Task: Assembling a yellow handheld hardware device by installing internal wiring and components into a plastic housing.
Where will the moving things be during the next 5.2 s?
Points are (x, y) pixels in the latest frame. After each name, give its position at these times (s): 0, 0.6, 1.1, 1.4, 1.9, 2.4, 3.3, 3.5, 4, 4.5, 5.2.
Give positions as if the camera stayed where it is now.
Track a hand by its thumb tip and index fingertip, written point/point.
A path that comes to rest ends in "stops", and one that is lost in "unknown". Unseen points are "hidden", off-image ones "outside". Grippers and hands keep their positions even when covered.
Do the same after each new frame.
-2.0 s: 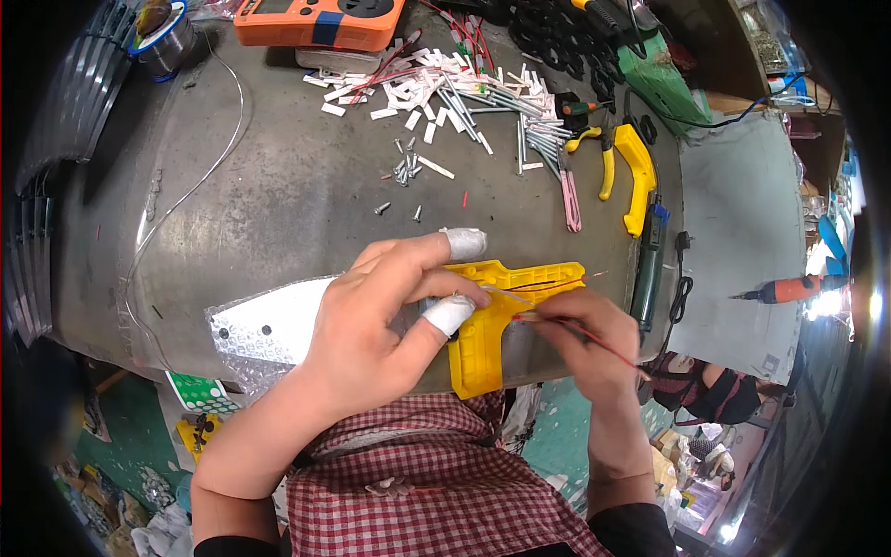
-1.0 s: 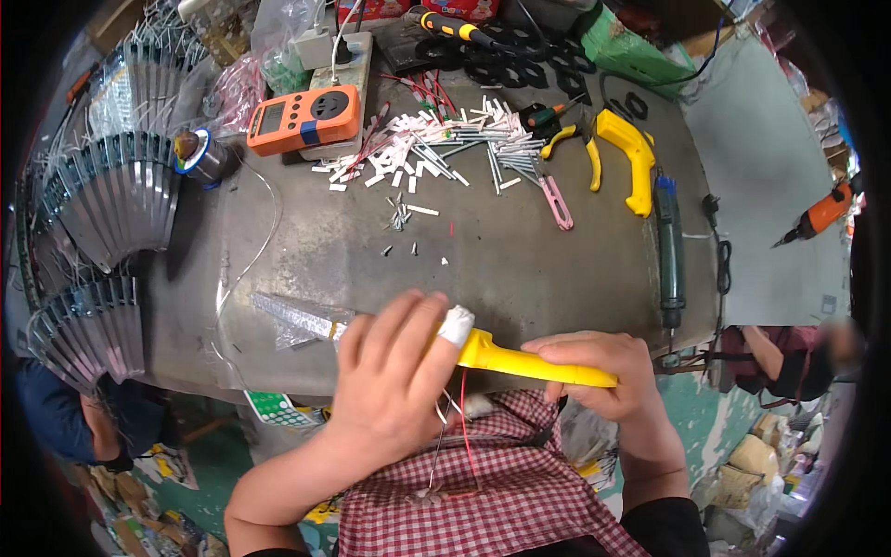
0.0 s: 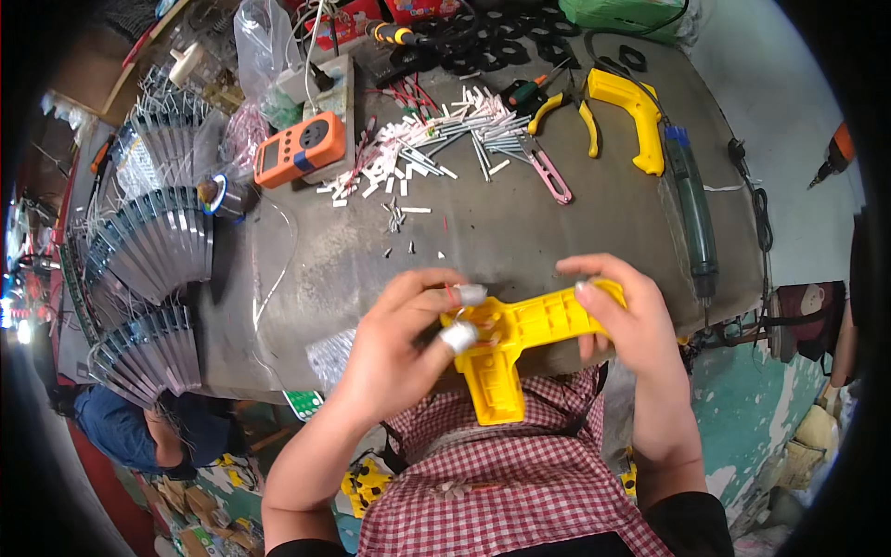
left hand: (462, 334)/(467, 297) (448, 323)/(449, 304) (450, 320)/(451, 300) (432, 318)/(430, 295) (488, 406)/(490, 395) (453, 327)/(455, 305) (461, 316)/(455, 312) (418, 296)/(421, 292) (412, 335)/(428, 314) (428, 335)/(425, 323) (428, 324)/(419, 312)
right hand: (579, 297)/(562, 284) (505, 344)/(510, 324) (510, 347)/(513, 325) (503, 336)/(503, 318) (504, 321)/(512, 312) (484, 323)/(492, 314) (471, 329)/(484, 325) (467, 328)/(478, 327) (466, 332)/(476, 332) (464, 330)/(462, 319) (460, 320)/(464, 310)

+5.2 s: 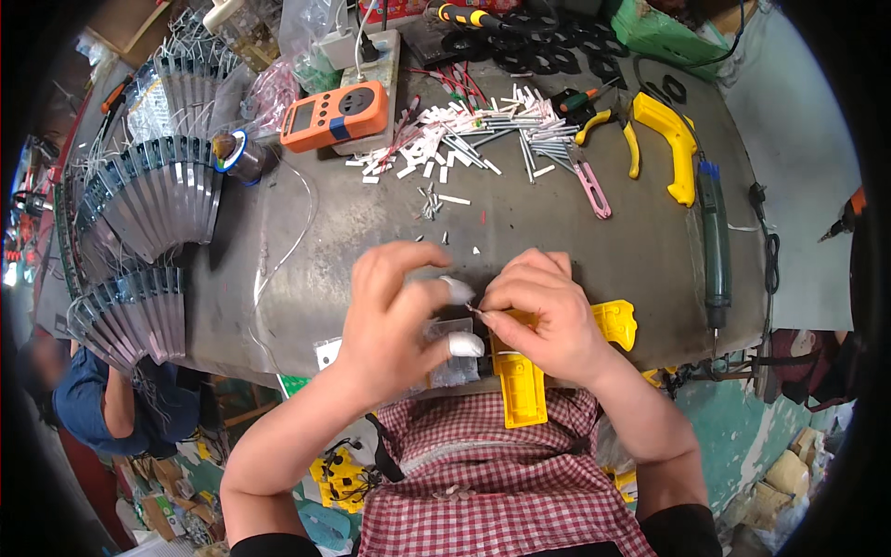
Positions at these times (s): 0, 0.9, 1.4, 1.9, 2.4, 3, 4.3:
short white insulating sleeve: hidden hidden (376, 188) (384, 256) (433, 308) (443, 318) (477, 327)
left hand: (456, 321)/(450, 307) (459, 321)/(462, 304) (366, 189)/(366, 161) (401, 260)/(398, 228) (435, 318)/(415, 266) (438, 322)/(415, 265) (457, 333)/(456, 317)
right hand: (490, 321)/(497, 311) (491, 322)/(502, 315) (506, 335)/(507, 304) (496, 334)/(500, 322) (490, 333)/(497, 324) (487, 332)/(499, 327) (480, 332)/(491, 324)

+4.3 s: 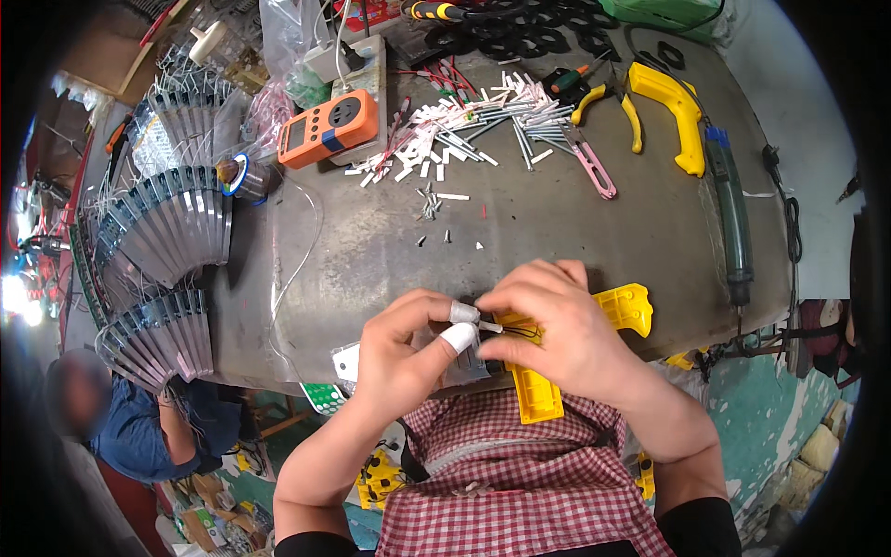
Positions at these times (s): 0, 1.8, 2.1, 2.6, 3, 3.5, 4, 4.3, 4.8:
black bundled power cord with plug: (794, 230) (794, 230) (794, 230) (794, 234) (807, 206) (714, 180) (711, 180) (713, 182) (719, 180)
short white insulating sleeve: (486, 326) (468, 319) (474, 322) (483, 326) (490, 329) stops
short white insulating sleeve: hidden hidden hidden hidden hidden hidden hidden (475, 222) (502, 253)
left hand: (464, 334)/(461, 318) (425, 321)/(429, 312) (439, 339)/(445, 321) (399, 334)/(388, 306) (690, 462)/(699, 385) (521, 309)/(552, 257) (443, 213)/(461, 172) (474, 232)/(475, 195) (508, 267)/(493, 204)
right hand: (484, 332)/(496, 322) (484, 328)/(490, 321) (480, 341)/(486, 336) (788, 236)/(799, 218) (815, 181)/(792, 145) (572, 290)/(560, 255) (557, 255)/(553, 258) (552, 253)/(545, 242) (546, 264)/(554, 253)

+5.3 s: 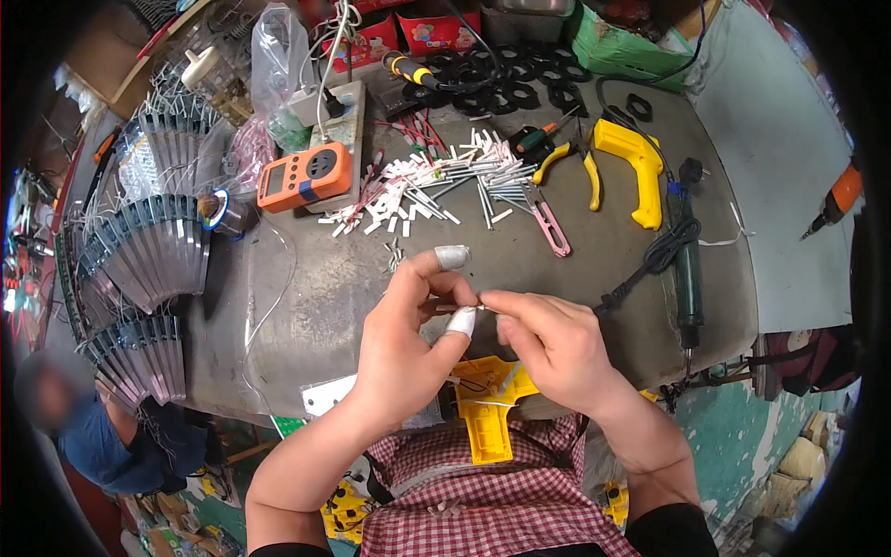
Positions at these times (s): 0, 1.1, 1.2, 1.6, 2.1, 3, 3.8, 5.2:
black bundled power cord with plug: (665, 248) (692, 271) (692, 278) (668, 235) (619, 231) (596, 217) (578, 221) (586, 223)
short white insulating sleeve: (445, 376) (445, 376) (445, 376) (445, 376) (443, 374) (459, 399) stops
left hand: (465, 325)/(451, 256) (475, 334)/(487, 311) (482, 375)/(490, 361) (386, 497)/(382, 492) (484, 414)/(494, 392) (445, 372)/(448, 357) (468, 384)/(453, 332) (448, 371)/(450, 354)
right hand: (500, 322)/(498, 303) (539, 337)/(529, 286) (537, 378)/(529, 344) (606, 354)/(595, 340) (501, 364)/(497, 348) (464, 388)/(488, 384) (489, 375)/(486, 365) (470, 381)/(485, 377)

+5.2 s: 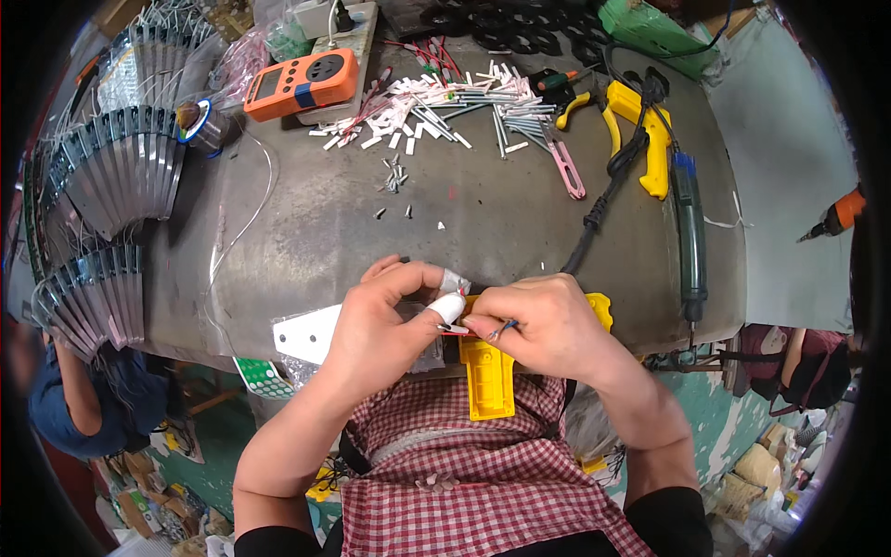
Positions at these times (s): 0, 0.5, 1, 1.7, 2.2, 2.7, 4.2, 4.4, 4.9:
yellow plastic housing with metal plate and wires: (486, 338) (488, 333) (486, 337) (483, 338) (482, 337) (486, 335) (518, 335) stops
black bundled power cord with plug: (628, 156) (631, 159) (625, 159) (622, 151) (618, 149) (624, 149) (650, 158) stops
left hand: (446, 311)/(449, 292) (451, 317)/(452, 299) (461, 314)/(452, 266) (469, 310)/(464, 282) (463, 309)/(454, 275) (472, 314)/(459, 264) (462, 304)/(494, 280) (454, 301)/(487, 279) (457, 301)/(481, 284)
right hand: (473, 323)/(489, 320) (502, 294)/(510, 278) (493, 297)/(493, 297) (489, 296)/(488, 297) (500, 305)/(488, 281) (489, 306)/(493, 291) (507, 315)/(496, 308) (507, 308)/(501, 301) (514, 310)/(505, 297)

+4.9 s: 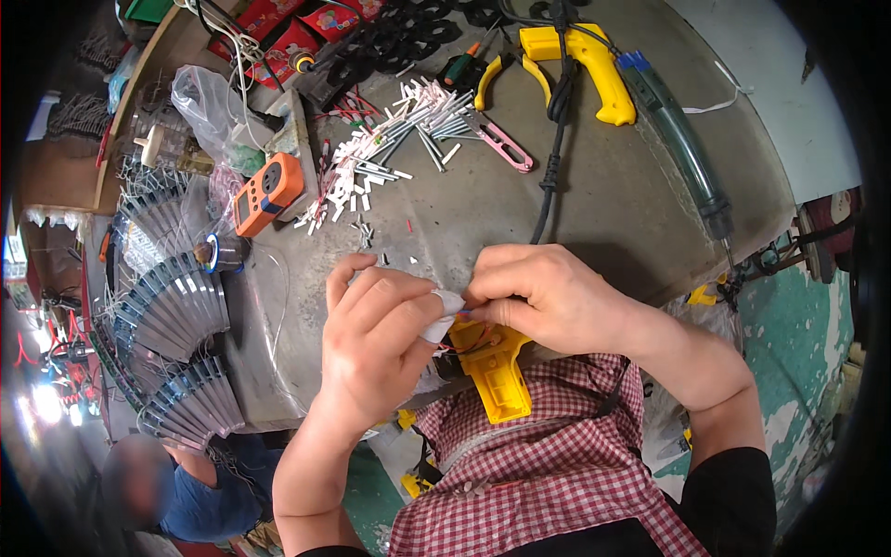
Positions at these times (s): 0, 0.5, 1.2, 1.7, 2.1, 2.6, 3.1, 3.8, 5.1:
black bundled power cord with plug: (562, 97) (562, 95) (561, 92) (557, 89) (551, 87) (548, 94) (545, 100) (544, 101) (556, 95)
short white insulating sleeve: hidden hidden hidden hidden (360, 192) (419, 285) (426, 291) (435, 288) hidden
left hand: (430, 326)/(435, 308) (451, 309)/(436, 291) (444, 313)/(428, 295) (451, 307)/(444, 295) (367, 213)/(353, 192) (427, 285)/(414, 246) (436, 299)/(421, 247) (440, 298)/(417, 231) (417, 337)/(398, 276)
right hand: (483, 316)/(474, 307) (481, 307)/(486, 296) (475, 307)/(479, 297) (481, 311)/(487, 302) (482, 311)/(486, 304) (485, 305)/(499, 299) (487, 307)/(505, 300) (485, 305)/(503, 298) (491, 316)/(502, 306)

